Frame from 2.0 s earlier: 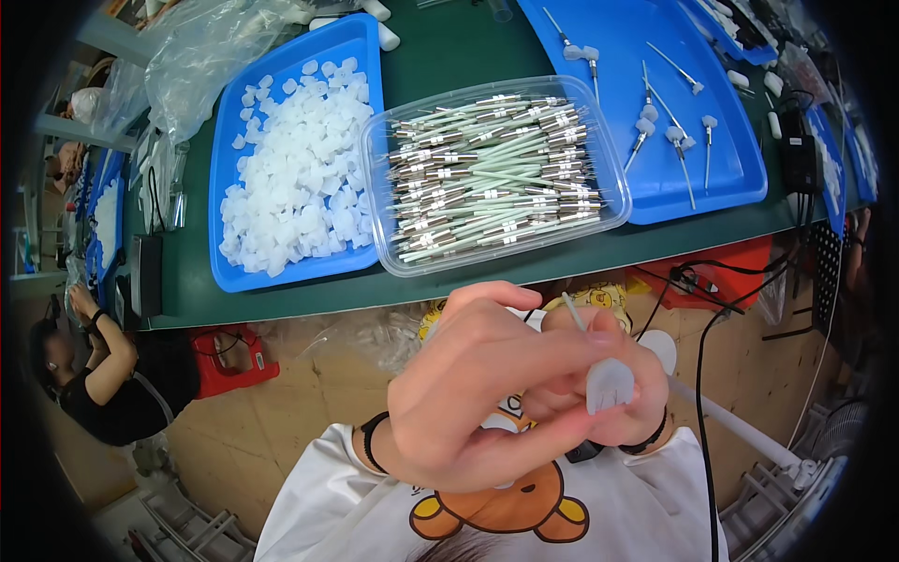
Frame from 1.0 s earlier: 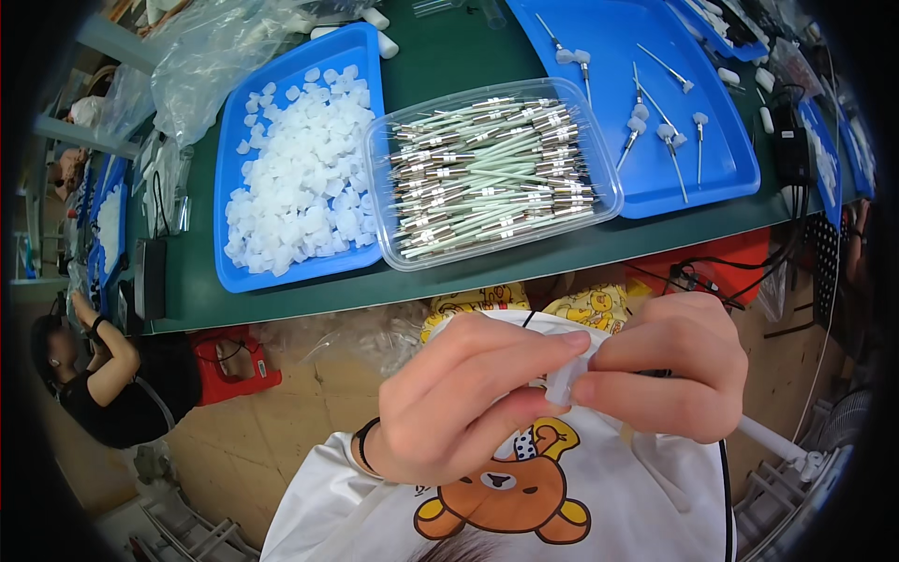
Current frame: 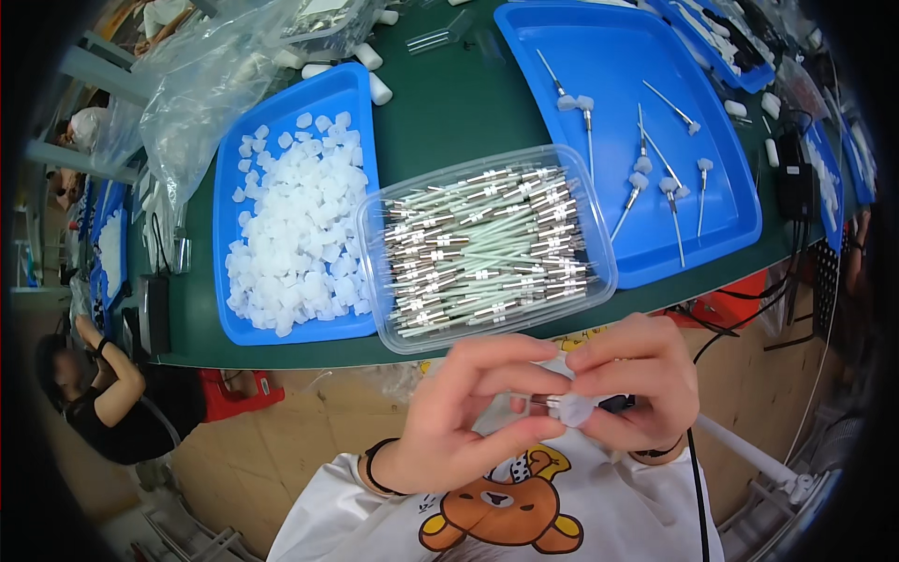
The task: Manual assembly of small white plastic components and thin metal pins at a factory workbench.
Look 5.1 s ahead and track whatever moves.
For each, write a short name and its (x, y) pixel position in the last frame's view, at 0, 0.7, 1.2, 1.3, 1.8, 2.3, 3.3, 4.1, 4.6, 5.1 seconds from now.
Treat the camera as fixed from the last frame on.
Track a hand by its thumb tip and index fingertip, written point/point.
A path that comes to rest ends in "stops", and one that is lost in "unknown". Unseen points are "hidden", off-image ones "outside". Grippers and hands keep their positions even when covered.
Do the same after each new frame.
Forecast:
white plastic cap: (575, 409) (672, 143) stops
white plastic cap: hidden hidden hidden hidden (363, 354) (432, 404) (479, 426) (470, 432) (466, 424) (471, 422)
thin metal pin with pale sleeve: hidden hidden hidden hidden (556, 308) (593, 460) (581, 466) (567, 482) (573, 472) (579, 468)
left hand: (549, 432)/(535, 332) (304, 314)/(291, 302) (348, 299)/(331, 276) (345, 300)/(332, 278) (374, 387)/(339, 339) (421, 435)/(403, 364) (480, 455)/(451, 402) (481, 463)/(445, 406) (468, 457)/(446, 394) (475, 455)/(454, 396)
right hand: (562, 411)/(566, 380) (571, 235)/(570, 213) (479, 257)/(479, 239) (480, 254)/(475, 235) (548, 345)/(560, 334) (644, 527)/(559, 441) (539, 472)/(562, 440) (523, 460)/(539, 474) (529, 477)/(541, 454) (536, 468)/(551, 445)

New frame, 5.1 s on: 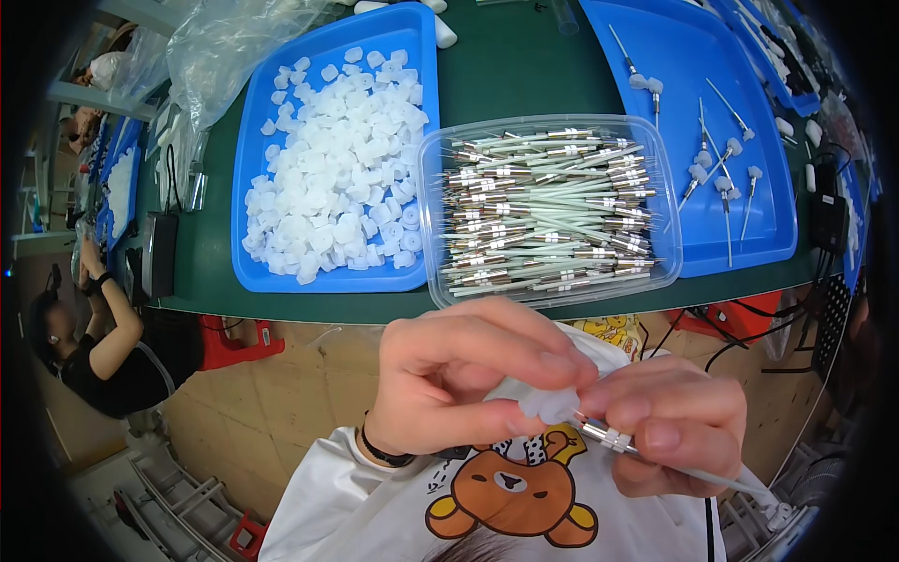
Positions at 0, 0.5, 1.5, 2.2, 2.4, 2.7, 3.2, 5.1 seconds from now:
white plastic cap: (549, 403) (550, 407) (547, 404) (544, 402) (545, 409) (547, 408) (551, 405) (554, 432)
thin metal pin with pale sleeve: (657, 458) (650, 465) (649, 462) (638, 464) (645, 463) (646, 464) (646, 464) (660, 484)
left hand: (543, 441)/(539, 371) (536, 445)/(541, 369) (538, 441)/(538, 370) (532, 438)/(547, 361) (536, 434)/(550, 372) (534, 437)/(552, 370) (529, 437)/(558, 367) (526, 452)/(548, 394)
right hand: (601, 456)/(644, 432) (591, 453)/(632, 455) (592, 451)/(629, 441) (581, 450)/(615, 450) (583, 448)/(620, 450) (586, 448)/(622, 447) (579, 450)/(620, 448) (569, 473)/(648, 476)

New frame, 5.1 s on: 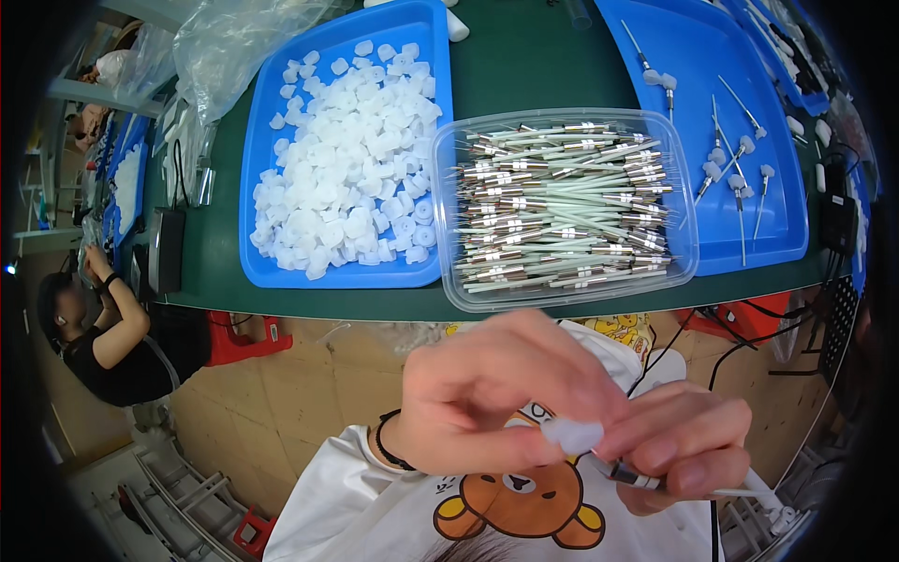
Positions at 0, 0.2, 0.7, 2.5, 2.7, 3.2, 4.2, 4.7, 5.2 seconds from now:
white plastic cap: (573, 434) (496, 344) (523, 390) (554, 416) (553, 426) (532, 440) (543, 376) (573, 454) (569, 468)
thin metal pin with pale sleeve: (677, 488) (681, 468) (679, 455) (693, 438) (691, 446) (698, 436) (717, 415) (671, 486) (659, 495)
left hand: (543, 455)/(569, 394) (536, 395)/(525, 360) (590, 454)/(590, 423) (642, 423)/(629, 423) (637, 450)/(619, 437) (596, 477)/(630, 417) (552, 397)/(535, 327) (544, 499)/(548, 425) (527, 516)/(564, 437)
right hand: (583, 476)/(667, 479) (605, 464)/(681, 466) (615, 460)/(669, 446) (660, 467)/(698, 419) (650, 475)/(696, 430) (674, 465)/(714, 414) (710, 439)/(725, 388) (620, 500)/(663, 471) (610, 504)/(655, 486)

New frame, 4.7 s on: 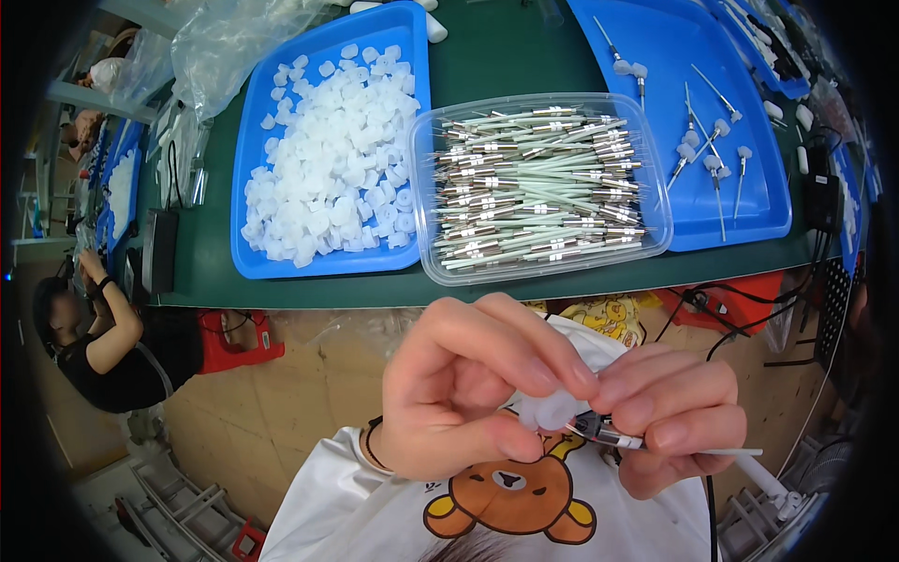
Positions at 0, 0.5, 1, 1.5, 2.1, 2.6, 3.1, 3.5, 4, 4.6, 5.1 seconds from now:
white plastic cap: (552, 410) (543, 419) (552, 406) (548, 404) (553, 407) (561, 416) (562, 403) (603, 372) (609, 354) (607, 370) (596, 384)
thin metal pin with pale sleeve: (663, 447) (649, 458) (642, 459) (637, 458) (633, 463) (636, 452) (636, 445) (664, 336) (641, 308) (629, 313) (649, 333)
left hand: (527, 463)/(523, 377) (510, 481)/(540, 391) (519, 473)/(542, 383) (514, 462)/(542, 375) (538, 450)/(538, 375) (551, 485)/(540, 393) (556, 453)/(560, 367) (511, 411)/(564, 337) (570, 382)/(577, 328) (567, 362)/(573, 350) (570, 393)/(571, 351)
right hand: (610, 466)/(651, 429) (600, 474)/(645, 447) (590, 472)/(630, 447) (591, 452)/(615, 442) (593, 443)/(613, 446) (590, 432)/(610, 436) (582, 435)/(601, 418) (656, 352)/(625, 334) (653, 317)/(608, 313) (639, 325)/(592, 327) (628, 356)/(603, 346)

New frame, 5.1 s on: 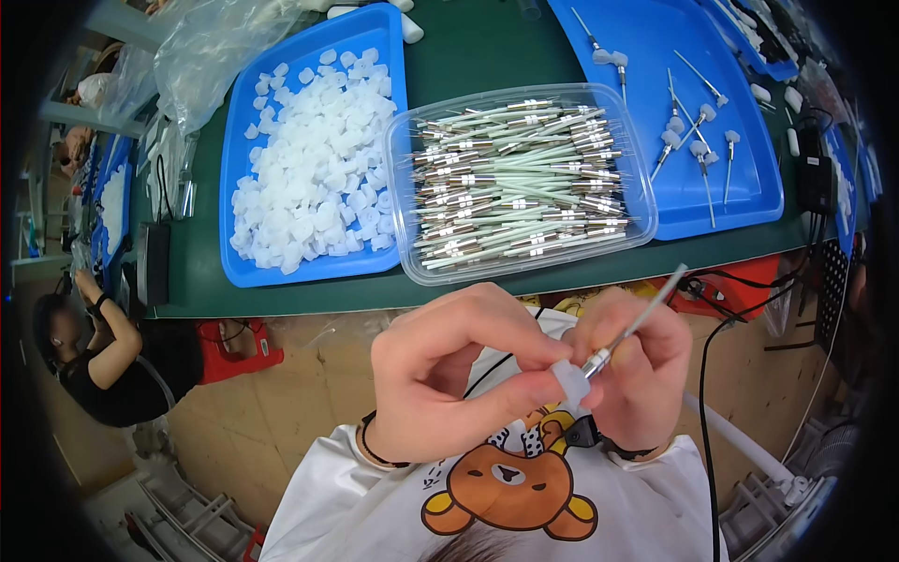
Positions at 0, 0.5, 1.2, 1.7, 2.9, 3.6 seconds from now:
white plastic cap: (570, 384) (541, 389) hidden hidden (658, 140) (658, 140)
thin metal pin with pale sleeve: (631, 327) (621, 362) hidden hidden (636, 121) (636, 121)
thin metal pin with pale sleeve: hidden hidden hidden hidden (709, 317) (694, 331)
left hand: (554, 390)/(552, 347) (531, 392)/(528, 356) (324, 240)/(312, 219) (340, 237)/(327, 200) (536, 365)/(512, 310) (557, 382)/(529, 323)
right hand: (614, 350)/(587, 341) (568, 380)/(570, 373) (707, 140)/(717, 126) (612, 175)/(612, 154) (675, 349)/(703, 293) (665, 357)/(687, 311)

